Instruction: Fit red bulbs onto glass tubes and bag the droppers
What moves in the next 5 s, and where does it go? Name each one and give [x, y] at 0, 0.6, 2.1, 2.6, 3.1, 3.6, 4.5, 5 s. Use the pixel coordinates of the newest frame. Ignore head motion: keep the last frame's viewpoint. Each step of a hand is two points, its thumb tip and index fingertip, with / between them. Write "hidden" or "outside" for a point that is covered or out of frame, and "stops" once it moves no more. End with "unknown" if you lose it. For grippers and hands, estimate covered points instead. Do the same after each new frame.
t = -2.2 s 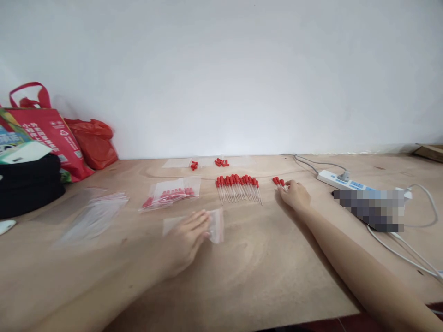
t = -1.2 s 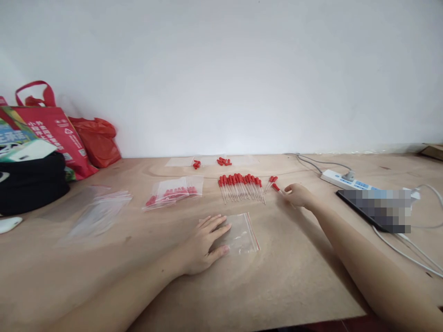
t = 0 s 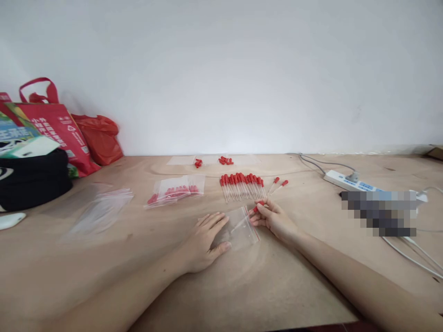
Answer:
glass dropper with red bulb: [246, 219] [235, 232] stops
glass dropper with red bulb: [278, 188] [278, 188] [289, 195] [273, 211] [243, 224] [236, 226] [233, 228] [232, 227]
glass dropper with red bulb: [272, 186] [272, 186] [272, 186] [272, 186] [272, 186] [272, 186] [286, 187] [268, 195]
left hand: [229, 245]/[229, 219] [226, 240]/[228, 217] [222, 243]/[225, 228] [222, 242]/[225, 228] [223, 242]/[226, 219] [223, 241]/[226, 221] [221, 242]/[219, 235] [222, 242]/[224, 231]
right hand: [255, 205]/[256, 205] [249, 231]/[243, 232] [294, 196]/[293, 197] [278, 209]/[276, 211] [251, 223]/[247, 220] [244, 217]/[244, 221] [288, 189]/[289, 183] [265, 193]/[281, 174]

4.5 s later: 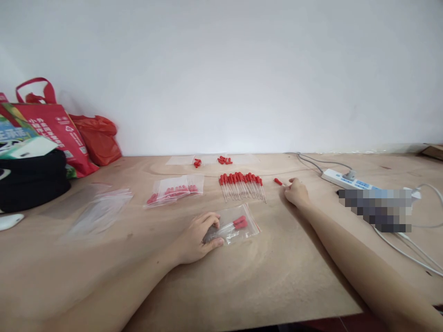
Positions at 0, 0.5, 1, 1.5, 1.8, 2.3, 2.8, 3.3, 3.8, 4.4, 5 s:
glass dropper with red bulb: [284, 185] [266, 193] [247, 206] [239, 215] [232, 223] stops
glass dropper with red bulb: hidden hidden hidden hidden [262, 188] [262, 188] [266, 187] [268, 198] [254, 207] [238, 218] [234, 222]
left hand: [220, 240]/[218, 233] [221, 240]/[223, 230] [222, 241]/[225, 221] [223, 240]/[226, 220] [222, 240]/[226, 220] [221, 243]/[233, 228] [221, 245]/[233, 230] [221, 244]/[231, 230] [221, 245]/[234, 231] [222, 244]/[231, 221] [222, 244]/[234, 226]
right hand: [286, 187]/[287, 182] [264, 191]/[279, 173] [255, 194]/[255, 195] unknown

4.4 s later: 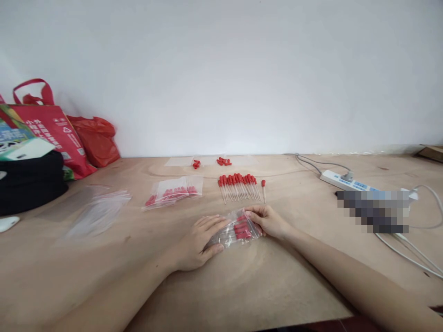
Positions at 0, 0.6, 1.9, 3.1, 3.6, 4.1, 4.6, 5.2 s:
glass dropper with red bulb: [264, 190] [264, 190] [269, 199] [234, 218] [230, 218] stops
right hand: [244, 214]/[241, 216] [245, 229]/[250, 227] [265, 197]/[274, 179] [243, 215]/[245, 214] [247, 213]/[247, 207] [251, 199]/[251, 205] [241, 212]/[249, 214] [242, 227]/[249, 224]

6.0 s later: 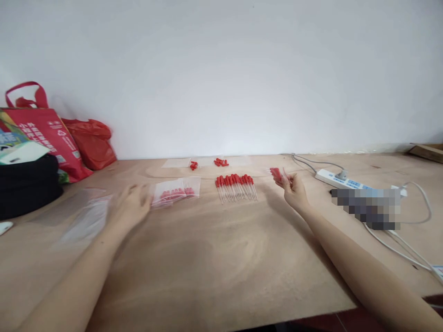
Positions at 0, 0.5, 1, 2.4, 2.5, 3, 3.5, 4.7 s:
clear zip bag: [279, 175] [271, 188] stops
clear zip bag: hidden [97, 212] hidden [223, 232] [224, 231] [224, 230] [223, 228] [228, 228]
glass dropper with red bulb: hidden hidden [254, 188] [257, 193] [259, 202] [257, 207] [235, 226] [229, 229]
left hand: [153, 195]/[147, 189] [116, 209]/[107, 218] unknown
right hand: [283, 177]/[284, 180] [273, 188]/[274, 192] [275, 184]/[277, 189] [252, 192]/[260, 174] [258, 194]/[263, 183] [259, 199]/[262, 194] [246, 217]/[245, 216] [239, 220]/[245, 222]

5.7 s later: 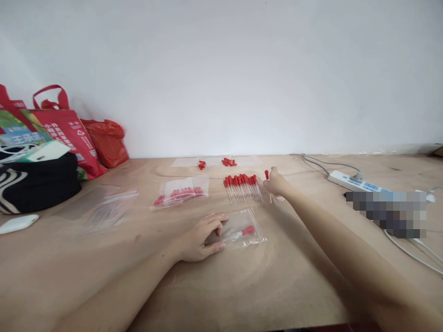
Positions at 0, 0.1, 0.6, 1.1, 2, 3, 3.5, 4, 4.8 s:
glass dropper with red bulb: [268, 184] [270, 186] [255, 214] [239, 229] stops
glass dropper with red bulb: hidden hidden [258, 187] [258, 187] hidden [241, 224] [236, 226] stops
glass dropper with red bulb: hidden hidden hidden hidden hidden [257, 188] [257, 188] [252, 199] [241, 225]
left hand: [221, 246]/[220, 239] [222, 246]/[223, 236] [223, 246]/[230, 218] [223, 246]/[230, 218] [224, 249]/[234, 231] [223, 246]/[232, 215] [223, 246]/[236, 230] [223, 247]/[235, 227] [223, 247]/[232, 221]
right hand: [262, 181]/[267, 169] [267, 184]/[273, 169] [264, 204]/[264, 201] [248, 223]/[257, 232] unknown

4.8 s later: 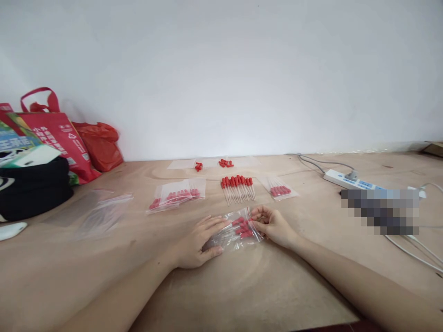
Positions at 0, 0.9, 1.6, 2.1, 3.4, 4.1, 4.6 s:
clear zip bag: [237, 231] [234, 229] [237, 230] [236, 231] [237, 231] [272, 178] [271, 190]
glass dropper with red bulb: [252, 188] [258, 185] [265, 206] [265, 210] [238, 231] hidden hidden
left hand: [221, 250]/[230, 223] [221, 250]/[233, 232] [221, 250]/[231, 227] [220, 250]/[232, 227] [223, 251]/[238, 234] [192, 205]/[192, 190] [132, 205]/[125, 212]
right hand: [248, 223]/[252, 219] [254, 184]/[257, 177] [270, 196]/[273, 197] [267, 202]/[271, 204] [243, 220]/[251, 224] [276, 177]/[277, 179] [270, 198]/[267, 194]

